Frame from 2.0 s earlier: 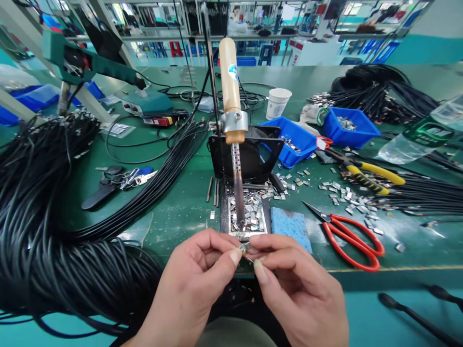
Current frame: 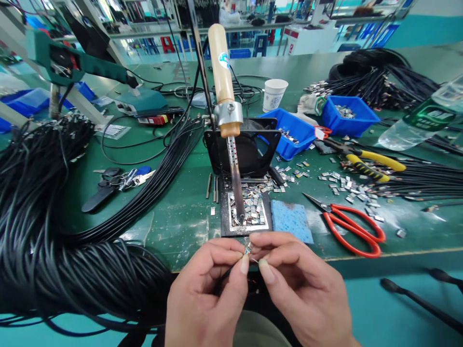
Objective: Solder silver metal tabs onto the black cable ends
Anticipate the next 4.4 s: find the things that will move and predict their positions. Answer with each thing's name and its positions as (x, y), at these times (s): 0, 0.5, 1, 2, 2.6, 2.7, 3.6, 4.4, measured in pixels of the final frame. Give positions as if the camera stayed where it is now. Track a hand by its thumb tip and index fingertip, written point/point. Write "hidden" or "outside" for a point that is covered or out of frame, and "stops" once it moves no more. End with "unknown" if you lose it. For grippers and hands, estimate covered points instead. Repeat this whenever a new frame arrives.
blue square sponge: (290, 221) (290, 221) (289, 221) (243, 259) (286, 224) stops
black cable with silver connector: (247, 250) (252, 267) (212, 268) hidden hidden hidden hidden hidden
black cable with silver connector: hidden hidden hidden hidden hidden hidden (126, 260) (239, 296)
left hand: (250, 259)/(248, 267) (249, 278)/(252, 289) (232, 301)/(240, 302) (240, 337)/(230, 249) (147, 208)/(153, 198) (145, 207)/(152, 200) unknown
right hand: (262, 266)/(263, 273) (270, 296)/(272, 309) (307, 221)/(310, 224) (262, 248)/(269, 264) (316, 232)/(308, 233) (314, 242)/(305, 242) (134, 214)/(117, 256) (264, 307)/(252, 316)

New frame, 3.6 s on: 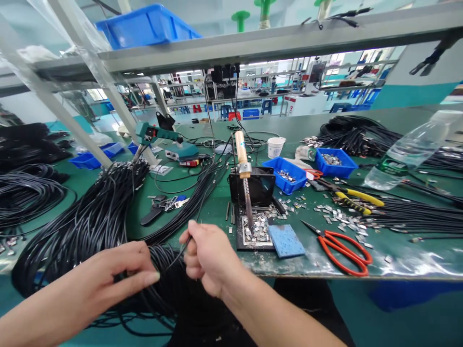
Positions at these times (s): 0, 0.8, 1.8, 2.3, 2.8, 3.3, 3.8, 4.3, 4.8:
black cable with silver connector: (185, 246) (251, 270) (270, 287) (271, 287) (271, 286) (270, 283) (267, 279) (260, 263) (254, 247)
right hand: (190, 220)/(183, 241) (265, 275)/(259, 291) (274, 272)/(282, 305) (277, 273)/(288, 307) (275, 275)/(286, 306) (273, 272)/(283, 304) (270, 268)/(280, 299) (264, 255)/(268, 279) (258, 241)/(262, 261)

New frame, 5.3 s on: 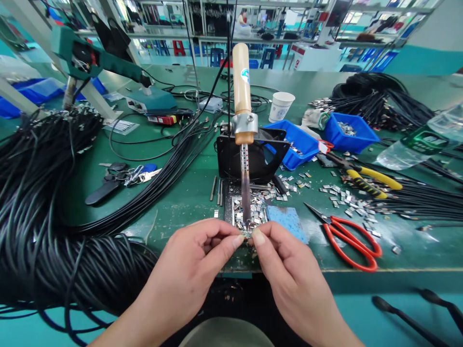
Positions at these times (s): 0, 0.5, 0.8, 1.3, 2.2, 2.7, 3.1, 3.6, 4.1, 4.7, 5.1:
black cable with silver connector: (247, 235) (248, 233) (248, 233) (248, 233) (249, 233) (249, 234) (246, 236) (250, 254) (252, 275) (252, 281) (249, 281)
left hand: (244, 233)/(246, 245) (244, 232)/(247, 242) (245, 231)/(249, 235) (245, 233)/(246, 241) (248, 230)/(245, 243) (249, 231)/(246, 241) (244, 231)/(240, 243) (245, 259)/(247, 258) (242, 276)/(259, 282) (241, 282)/(243, 295) (236, 280)/(242, 297)
right hand: (253, 229)/(252, 250) (254, 228)/(253, 251) (254, 228)/(253, 250) (254, 227)/(253, 250) (255, 228)/(254, 251) (255, 228)/(255, 252) (253, 229)/(252, 252) (258, 250)/(257, 275) (260, 266)/(259, 293) (259, 275)/(258, 297) (260, 268)/(255, 295)

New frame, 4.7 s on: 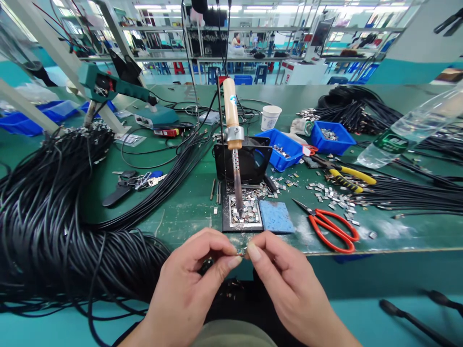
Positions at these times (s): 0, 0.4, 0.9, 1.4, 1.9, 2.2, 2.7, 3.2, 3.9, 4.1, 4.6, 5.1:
left hand: (236, 255)/(237, 262) (232, 254)/(235, 262) (239, 257)/(240, 251) (238, 249)/(239, 260) (236, 248)/(235, 266) (234, 246)/(234, 264) (239, 254)/(244, 270) (237, 254)/(241, 263) (235, 254)/(239, 260) (234, 251)/(238, 256) (232, 255)/(234, 263) (231, 254)/(238, 258)
right hand: (249, 248)/(250, 268) (249, 243)/(247, 266) (250, 253)/(250, 271) (249, 248)/(245, 269) (245, 249)/(242, 274) (245, 251)/(244, 278) (248, 251)/(245, 275) (246, 249)/(244, 272) (246, 251)/(241, 273) (246, 252)/(240, 273) (246, 256)/(243, 277) (247, 256)/(242, 280)

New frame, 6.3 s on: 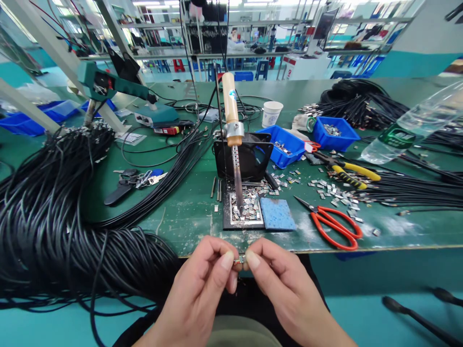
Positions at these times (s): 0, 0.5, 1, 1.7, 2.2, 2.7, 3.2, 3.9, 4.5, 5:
black cable with silver connector: (241, 258) (245, 258) (243, 252) (243, 224) (242, 218) (243, 218) (243, 218) (241, 218) (243, 217) (240, 228)
left hand: (230, 252)/(237, 268) (234, 265)/(249, 264) (242, 255)/(241, 252) (243, 221)/(240, 231) (240, 215)/(238, 228) (241, 214)/(238, 227) (241, 214)/(238, 225) (241, 214)/(236, 227) (244, 212)/(237, 226) (239, 225)/(235, 231)
right hand: (249, 251)/(250, 279) (249, 249)/(251, 276) (251, 247)/(249, 269) (248, 219)/(249, 238) (247, 214)/(248, 233) (247, 213)/(247, 231) (247, 214)/(247, 232) (246, 213)/(245, 232) (248, 214)/(246, 233) (245, 225)/(246, 241)

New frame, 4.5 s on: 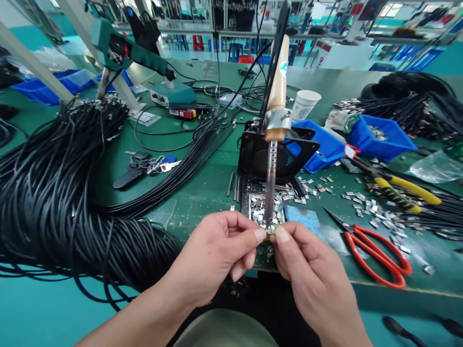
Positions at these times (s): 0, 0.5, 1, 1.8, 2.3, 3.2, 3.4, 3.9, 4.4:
blue square sponge: (305, 222) (305, 222) (305, 222) (328, 250) (264, 245) (312, 229) stops
black cable with silver connector: (271, 231) (267, 245) (273, 255) (270, 275) (255, 264) (277, 273) (276, 272) (271, 251) (269, 234)
left hand: (276, 228)/(263, 242) (269, 243)/(260, 248) (266, 249)/(260, 260) (265, 280)/(261, 269) (255, 280)/(246, 232) (275, 278)/(268, 274) (276, 271)/(271, 275) (273, 249)/(266, 260) (268, 231)/(262, 240)
right hand: (277, 229)/(272, 251) (274, 243)/(272, 262) (292, 246)/(287, 260) (350, 246)/(349, 261) (287, 244)/(287, 264) (301, 274)/(290, 286) (284, 267)/(280, 294) (279, 243)/(280, 270) (275, 228)/(273, 251)

